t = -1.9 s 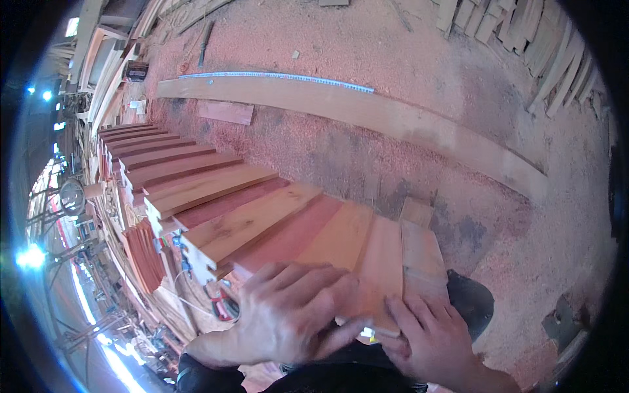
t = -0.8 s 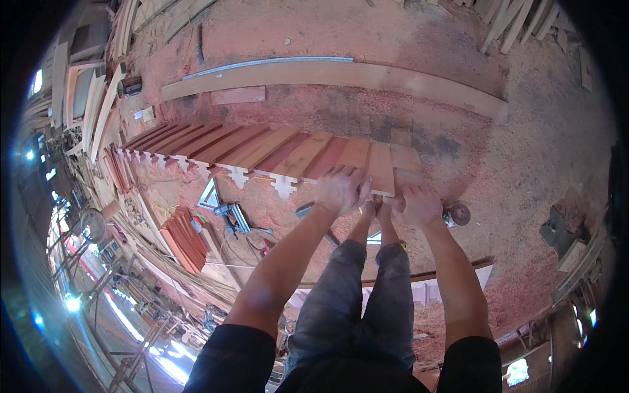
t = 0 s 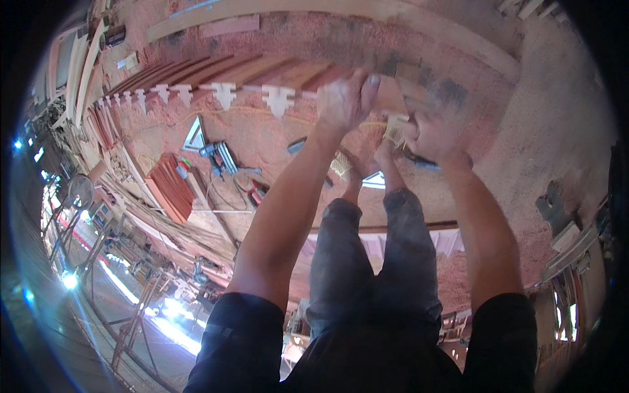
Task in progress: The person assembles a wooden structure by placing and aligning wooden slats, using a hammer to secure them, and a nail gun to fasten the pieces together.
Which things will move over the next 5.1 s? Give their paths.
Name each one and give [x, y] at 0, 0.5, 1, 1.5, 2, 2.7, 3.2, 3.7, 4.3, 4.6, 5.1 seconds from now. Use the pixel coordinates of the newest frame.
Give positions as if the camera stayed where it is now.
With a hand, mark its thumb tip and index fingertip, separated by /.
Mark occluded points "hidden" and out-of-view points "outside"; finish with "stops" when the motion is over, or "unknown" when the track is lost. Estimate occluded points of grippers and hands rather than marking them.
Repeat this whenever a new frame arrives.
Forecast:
left hand: [375, 80]/[370, 73] [292, 110]/[283, 93] [322, 201]/[326, 201] [378, 78]/[371, 75] [366, 89]/[363, 89] [371, 91]/[367, 89] [377, 84]/[372, 85] [380, 82]/[374, 86] [367, 85]/[362, 88] stops
right hand: [409, 131]/[416, 119] [414, 126]/[425, 111] [417, 129]/[427, 115] [411, 136]/[421, 120] [399, 141]/[413, 123] [407, 141]/[416, 124] [412, 129]/[410, 102] [411, 127]/[412, 105] [400, 131]/[404, 114] stops

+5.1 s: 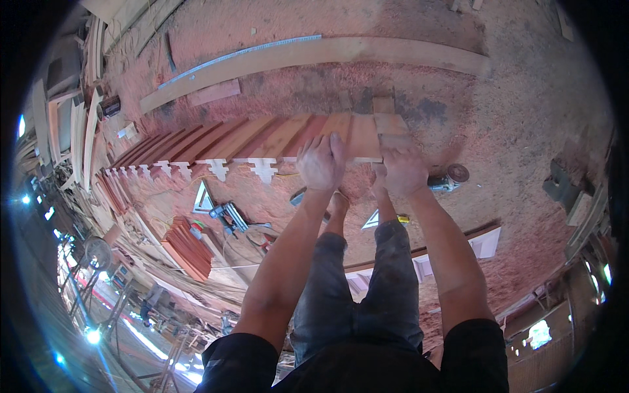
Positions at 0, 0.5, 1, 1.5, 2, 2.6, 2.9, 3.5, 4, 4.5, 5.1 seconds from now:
black sledge hammer: [300, 198] [300, 198] [300, 198] [300, 206] [286, 260] [443, 245] [436, 224] [401, 174] [413, 174] [430, 188] [415, 231]
left hand: [336, 137]/[335, 142] [310, 209]/[307, 196] [323, 215]/[316, 214] [314, 203]/[311, 203] [314, 255]/[313, 244] [339, 128]/[335, 135] [337, 141]/[335, 149] [337, 148]/[337, 145] [336, 149]/[337, 142] [335, 145]/[335, 141] [303, 127]/[327, 126]
right hand: [379, 170]/[384, 150] [390, 163]/[395, 144] [402, 162]/[404, 143] [403, 165]/[403, 145] [386, 159]/[391, 144] [421, 217]/[427, 212] [437, 198]/[429, 195] [400, 173]/[394, 181] [414, 171]/[404, 178] [434, 169]/[425, 179] [415, 227]/[417, 225]

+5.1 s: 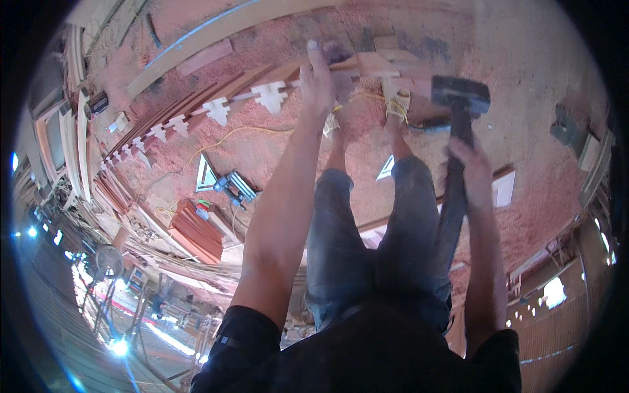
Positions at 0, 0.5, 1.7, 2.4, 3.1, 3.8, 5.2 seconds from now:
black sledge hammer: [459, 133] [312, 145] [304, 205] [296, 164] [288, 140] stops
left hand: [313, 41]/[336, 48] [271, 159]/[312, 129] [309, 196]/[307, 196] [297, 185]/[291, 184] [273, 167]/[270, 158] [352, 59]/[346, 59] [287, 212]/[284, 206]
right hand: [452, 138]/[452, 140] [323, 197]/[330, 147] [403, 87]/[394, 66] [402, 83]/[393, 65] [393, 82]/[389, 69] [387, 110]/[384, 88] [401, 84]/[397, 66]

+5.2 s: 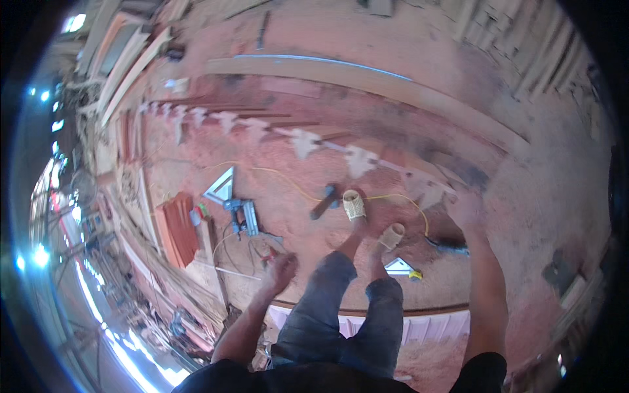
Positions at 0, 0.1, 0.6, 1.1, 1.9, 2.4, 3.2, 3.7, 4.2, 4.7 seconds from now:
blue nail gun: [242, 216] [242, 216] [242, 216] [243, 218] [235, 230] [233, 160] [415, 132] stops
left hand: [296, 263]/[294, 256] [301, 280]/[300, 273] [260, 250]/[260, 251] [241, 226]/[237, 225] [226, 245]/[220, 229] [242, 185]/[235, 174] [423, 132]/[414, 130] stops
right hand: [449, 198]/[452, 182] [455, 198]/[459, 183] [478, 196]/[489, 182] [494, 199]/[506, 183] [454, 190]/[456, 169] [442, 195]/[442, 182] [439, 227]/[441, 199] stops

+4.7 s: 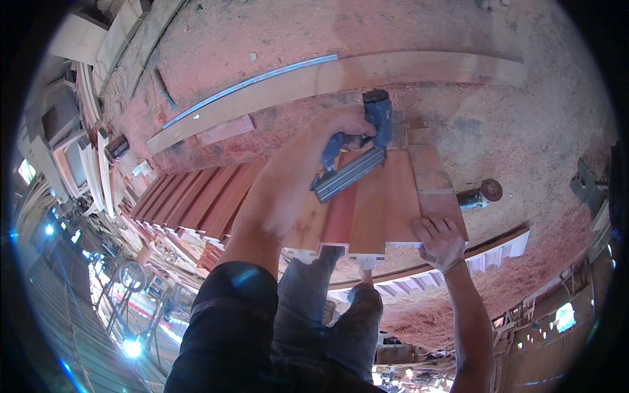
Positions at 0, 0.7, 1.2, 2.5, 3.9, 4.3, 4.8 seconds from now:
blue nail gun: [361, 140] [363, 141] [358, 148] [360, 155] [359, 182] stops
left hand: [373, 136]/[361, 131] [377, 136]/[364, 129] [374, 146]/[358, 147] [374, 153]/[356, 152] [357, 186]/[355, 183] [369, 189]/[338, 175] [369, 191]/[334, 181]

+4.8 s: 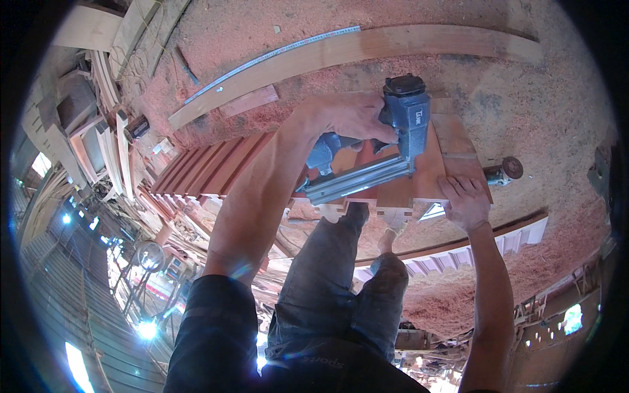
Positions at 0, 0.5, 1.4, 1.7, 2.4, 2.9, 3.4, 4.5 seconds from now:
blue nail gun: [387, 136] [355, 125] [342, 306] [385, 313] [341, 300] [303, 233] [309, 233] hidden
left hand: [397, 140]/[362, 134] [361, 135]/[338, 127] [347, 305]/[341, 300] [393, 314]/[392, 310] [342, 300]/[341, 295] [308, 240]/[302, 235] [313, 245]/[310, 244] [166, 178]/[173, 177]
right hand: [446, 202]/[441, 177] [447, 198]/[443, 177] [407, 214]/[402, 164] [407, 167]/[403, 120] [305, 163]/[300, 127] [245, 189]/[227, 169] [242, 168]/[235, 154] [258, 184]/[262, 169]

